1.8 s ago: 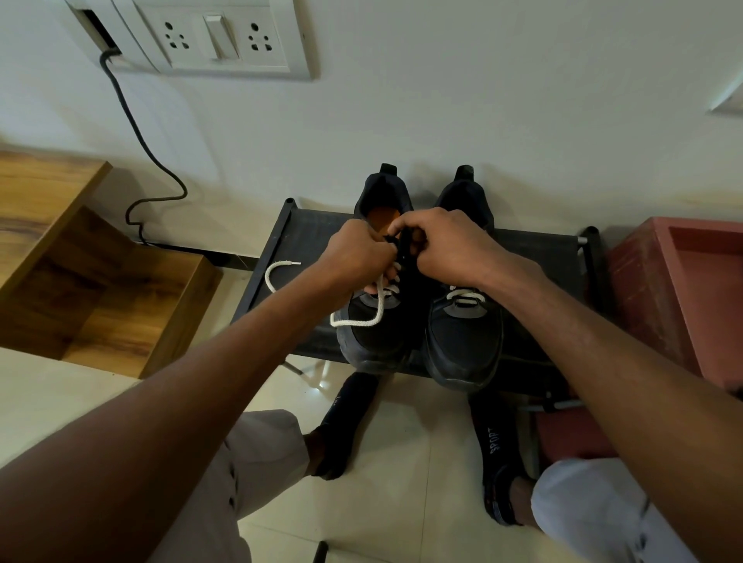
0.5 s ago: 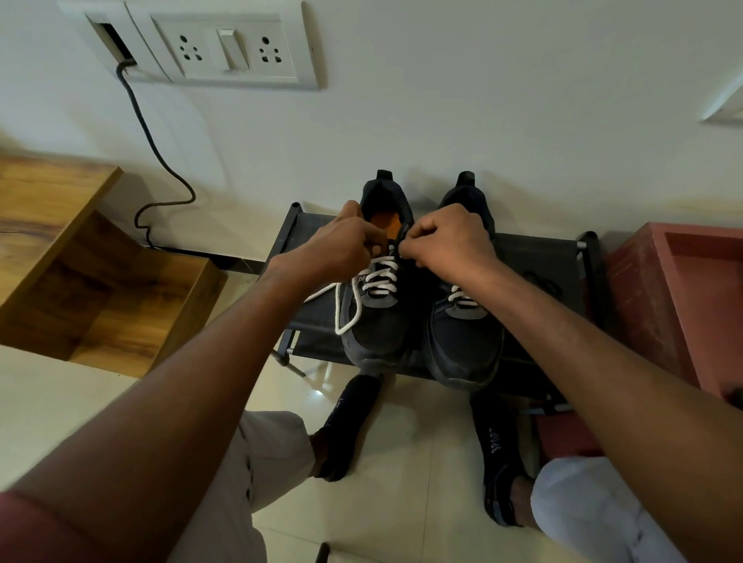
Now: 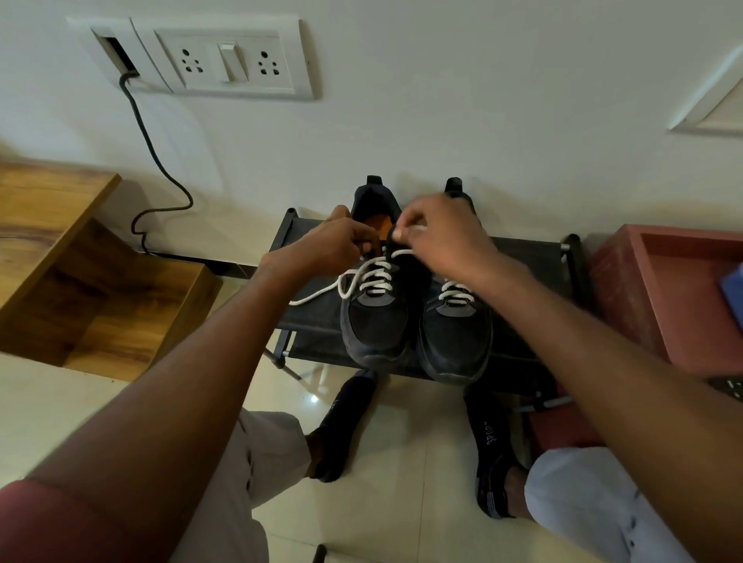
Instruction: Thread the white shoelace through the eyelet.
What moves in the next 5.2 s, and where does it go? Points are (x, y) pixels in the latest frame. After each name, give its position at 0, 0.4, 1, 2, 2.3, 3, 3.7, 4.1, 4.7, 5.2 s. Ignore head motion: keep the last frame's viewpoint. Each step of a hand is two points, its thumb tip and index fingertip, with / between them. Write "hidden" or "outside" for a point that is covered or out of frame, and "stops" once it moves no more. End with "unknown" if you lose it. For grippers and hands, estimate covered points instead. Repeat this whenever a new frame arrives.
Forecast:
white shoelace: (371, 276) (374, 274) (376, 273) (370, 257) (372, 255) (378, 259) (375, 272) (377, 276) stops
left hand: (360, 248)/(377, 254) (365, 252)/(376, 261) (358, 267)/(372, 230) (360, 186)/(371, 201) (364, 209)/(374, 214) (339, 209)/(347, 209) (349, 250)/(368, 234) (339, 250)/(363, 233) (337, 247)/(365, 233) (331, 245)/(342, 242)
right hand: (399, 231)/(404, 235) (408, 209)/(404, 219) (387, 270)/(394, 253) (407, 172)/(404, 204) (409, 204)/(417, 217) (416, 211)/(394, 165) (372, 236)/(372, 239) (378, 234)/(367, 236) (369, 246)/(365, 243) (364, 247)/(356, 243)

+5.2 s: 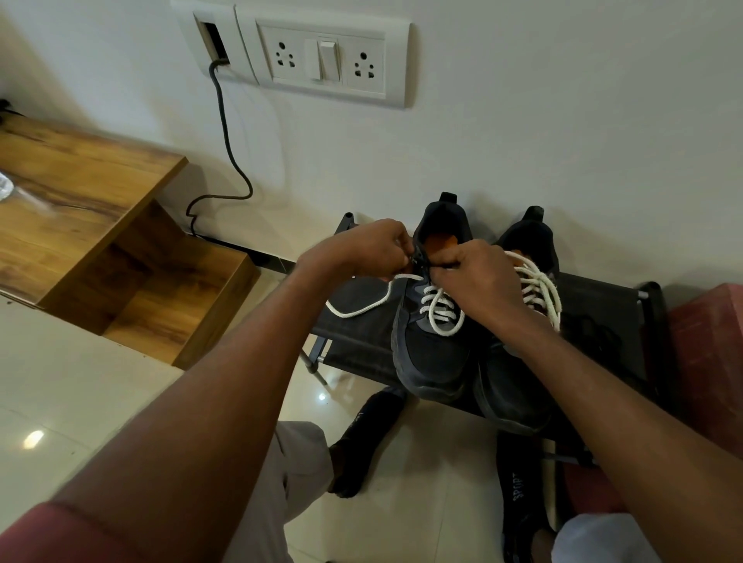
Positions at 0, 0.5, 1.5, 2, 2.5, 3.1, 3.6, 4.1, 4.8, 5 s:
white shoelace: (438, 304) (440, 303) (439, 302) (440, 303) (443, 309) (446, 278) (439, 288) (441, 278) (437, 285) (413, 280)
left hand: (397, 261)/(407, 258) (400, 261)/(408, 259) (403, 267)/(412, 267) (408, 265)/(414, 265) (446, 275)/(422, 272) (420, 201)/(412, 219) (426, 269)/(404, 268) (448, 149)/(432, 179) (433, 253)/(417, 264) (420, 254)/(408, 266)
right hand: (432, 267)/(422, 261) (434, 264)/(427, 262) (438, 259)/(436, 262) (437, 264)/(427, 266) (427, 295)/(440, 252) (431, 296)/(454, 251) (428, 307)/(450, 249) (425, 313)/(453, 249) (426, 313)/(451, 251) (424, 281)/(435, 261)

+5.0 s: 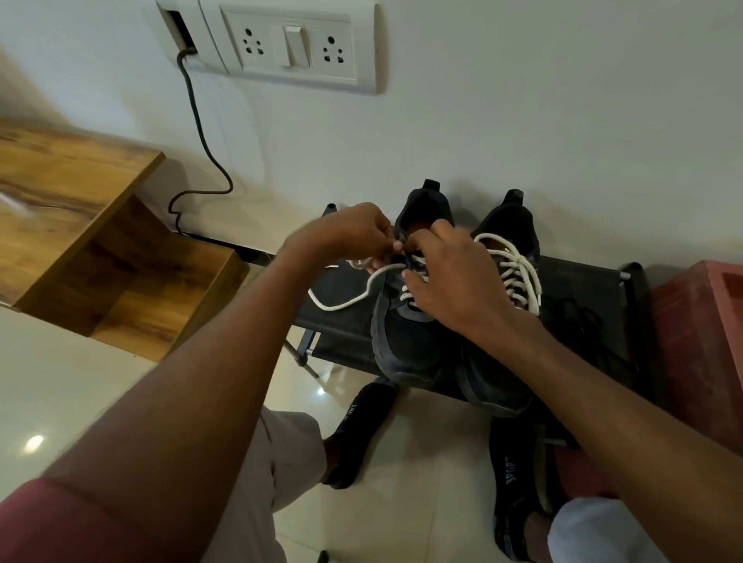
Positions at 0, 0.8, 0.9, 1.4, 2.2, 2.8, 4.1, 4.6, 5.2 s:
white shoelace: (392, 268) (419, 269) (422, 265) (409, 271) (421, 283) stops
left hand: (398, 242)/(386, 254) (453, 158)/(458, 168) (468, 159)/(472, 189) (427, 228)/(427, 226) (420, 250)/(423, 254) (436, 261)/(436, 260) (421, 242)/(436, 243) (408, 243)/(427, 254) (408, 242)/(429, 255)
right hand: (402, 268)/(413, 248) (518, 145)/(515, 135) (538, 142)/(530, 134) (432, 233)/(435, 229) (457, 262)/(438, 243) (452, 265)/(441, 243) (448, 258)/(451, 263) (444, 260)/(459, 275) (445, 258)/(448, 262)

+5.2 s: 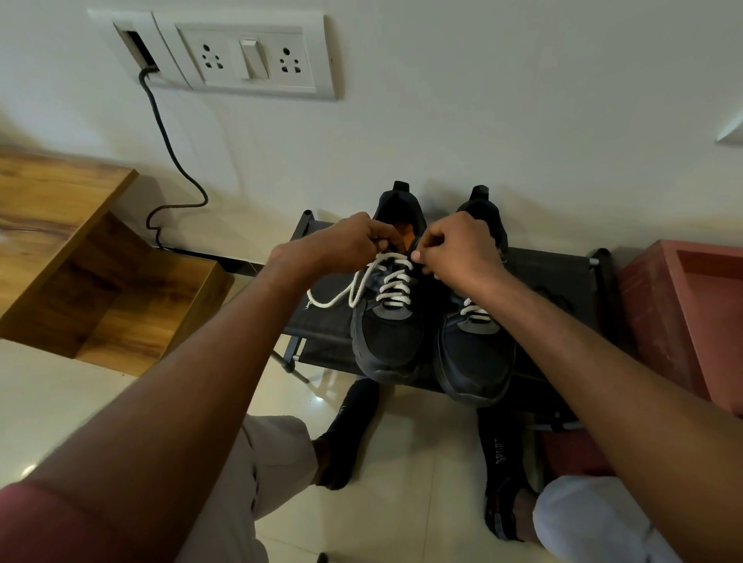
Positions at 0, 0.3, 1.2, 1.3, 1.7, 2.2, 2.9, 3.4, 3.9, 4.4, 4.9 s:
left hand: (378, 242)/(399, 253) (367, 234)/(388, 239) (398, 315)/(394, 224) (402, 317)/(395, 226) (392, 307)/(390, 238) (388, 240)/(369, 242) (372, 226)/(365, 241) (383, 164)/(394, 182) (400, 194)/(407, 210) (392, 197)/(394, 196) (370, 205)/(375, 207)
right hand: (414, 254)/(417, 258) (450, 166)/(446, 171) (475, 105)/(476, 120) (437, 149)/(446, 163) (424, 256)/(418, 260) (435, 218)/(435, 221) (420, 236)/(411, 221) (426, 167)/(410, 161) (429, 188)/(427, 181) (441, 217)/(435, 220) (411, 222)/(400, 226)

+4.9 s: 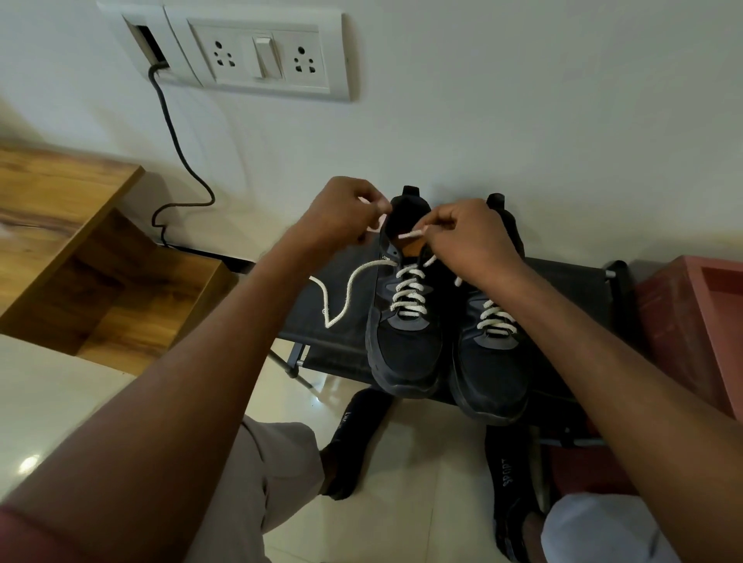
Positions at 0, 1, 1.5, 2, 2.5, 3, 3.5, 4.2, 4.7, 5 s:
left hand: (382, 211)/(388, 213) (368, 250)/(382, 243) (368, 249)/(377, 247) (379, 256)/(397, 238) (375, 251)/(398, 241) (368, 258)/(376, 258) (369, 263)/(384, 264) (380, 214)/(378, 227) (393, 258)/(364, 259) (389, 170)/(384, 197)
right hand: (425, 231)/(414, 234) (408, 250)/(399, 254) (410, 241)/(410, 252) (416, 239)/(407, 242) (412, 249)/(400, 256) (415, 251)/(400, 237) (402, 249)/(408, 234) (395, 288)/(408, 242) (394, 294)/(417, 243) (396, 292)/(419, 238)

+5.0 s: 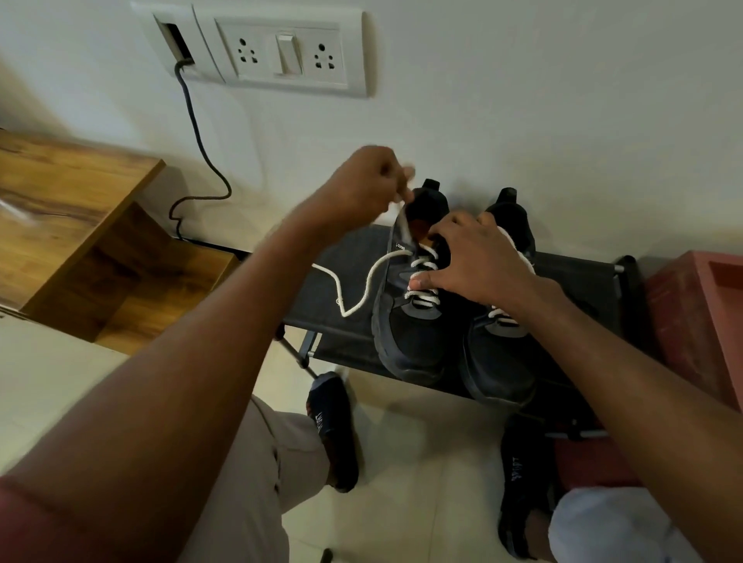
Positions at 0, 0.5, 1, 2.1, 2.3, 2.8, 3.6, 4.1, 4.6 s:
white shoelace: (418, 262) (379, 263) (385, 264) (411, 263) (412, 264) (418, 275) stops
left hand: (404, 162)/(399, 188) (370, 188)/(359, 193) (399, 196)/(395, 201) (429, 211)/(426, 210) (419, 217)/(416, 221) (416, 232)/(419, 237) (427, 240)/(428, 245) (430, 244)/(428, 251) (438, 228)/(435, 252)
right hand: (408, 282)/(431, 231) (388, 268)/(385, 253) (394, 275)/(413, 259) (432, 206)/(440, 205) (452, 205)/(446, 208) (445, 251)/(430, 236) (445, 254)/(436, 237) (443, 252)/(437, 238) (442, 252)/(449, 251)

